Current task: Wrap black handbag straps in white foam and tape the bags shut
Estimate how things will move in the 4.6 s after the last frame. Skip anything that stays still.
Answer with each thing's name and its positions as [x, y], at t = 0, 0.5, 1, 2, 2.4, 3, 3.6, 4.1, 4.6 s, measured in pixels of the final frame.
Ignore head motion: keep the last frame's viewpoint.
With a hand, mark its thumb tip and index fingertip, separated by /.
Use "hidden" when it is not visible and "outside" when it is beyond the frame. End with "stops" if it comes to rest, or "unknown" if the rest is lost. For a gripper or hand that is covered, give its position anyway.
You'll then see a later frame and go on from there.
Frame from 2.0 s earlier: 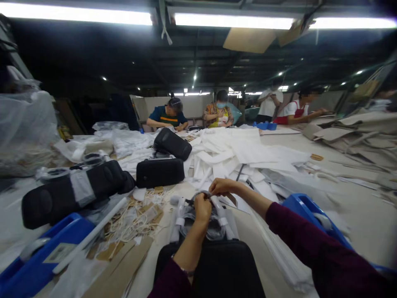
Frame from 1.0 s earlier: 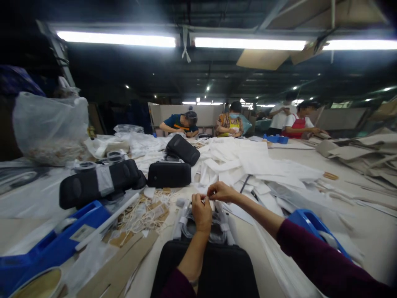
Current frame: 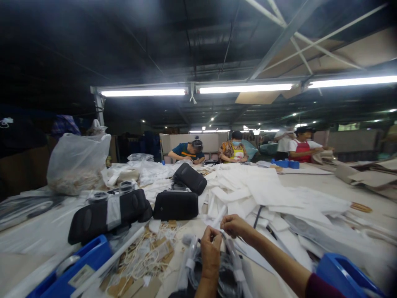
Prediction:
black handbag with wrapped handles: [211, 283] outside outside outside outside outside outside outside outside
small brown tag: hidden [224, 224] [221, 227] [233, 227] [249, 239] [262, 245] hidden hidden hidden
white foam sheet: [267, 187] [267, 187] [267, 187] [267, 187] [267, 187] [271, 206] [248, 232] [250, 184] [255, 183]
left hand: [218, 233]/[218, 237] [217, 227]/[213, 226] [211, 224]/[207, 219] [216, 238]/[219, 229] [219, 243]/[226, 233] [219, 247]/[225, 241] [216, 242]/[221, 236] stops
right hand: [223, 227]/[222, 228] [231, 226]/[228, 224] [226, 231]/[226, 229] [229, 226]/[231, 227] [248, 242]/[250, 237] [258, 246]/[261, 243] [275, 253]/[275, 250] [263, 210]/[268, 196] [272, 188]/[273, 188]

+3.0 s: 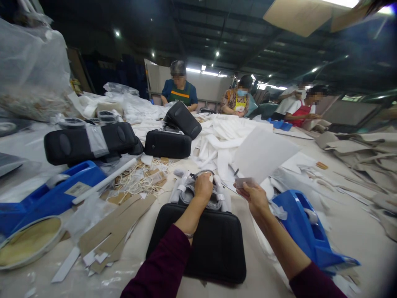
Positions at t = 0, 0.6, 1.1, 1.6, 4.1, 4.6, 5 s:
black handbag with wrapped handles: [200, 233] [199, 231] [197, 215] [198, 237] [187, 186] [193, 190] [194, 187]
white foam sheet: [262, 156] [234, 173] [251, 133] [255, 133] stops
left hand: [206, 181]/[212, 177] [204, 177]/[210, 174] [204, 176]/[209, 173] [205, 178]/[210, 172] [200, 184]/[204, 184] stops
right hand: [241, 183]/[243, 181] [254, 188]/[254, 186] [257, 157]/[265, 146] [271, 139]/[271, 140] unknown

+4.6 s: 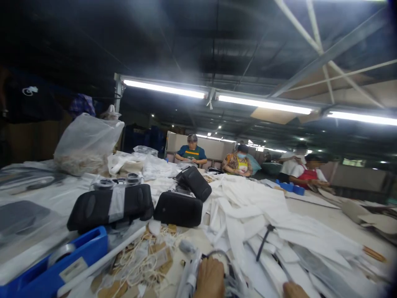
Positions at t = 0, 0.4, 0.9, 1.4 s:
black handbag with wrapped handles: [208, 283] [209, 277] outside outside
left hand: [217, 278]/[222, 274] [218, 274]/[222, 274] [219, 268]/[222, 272] [217, 268]/[222, 275]

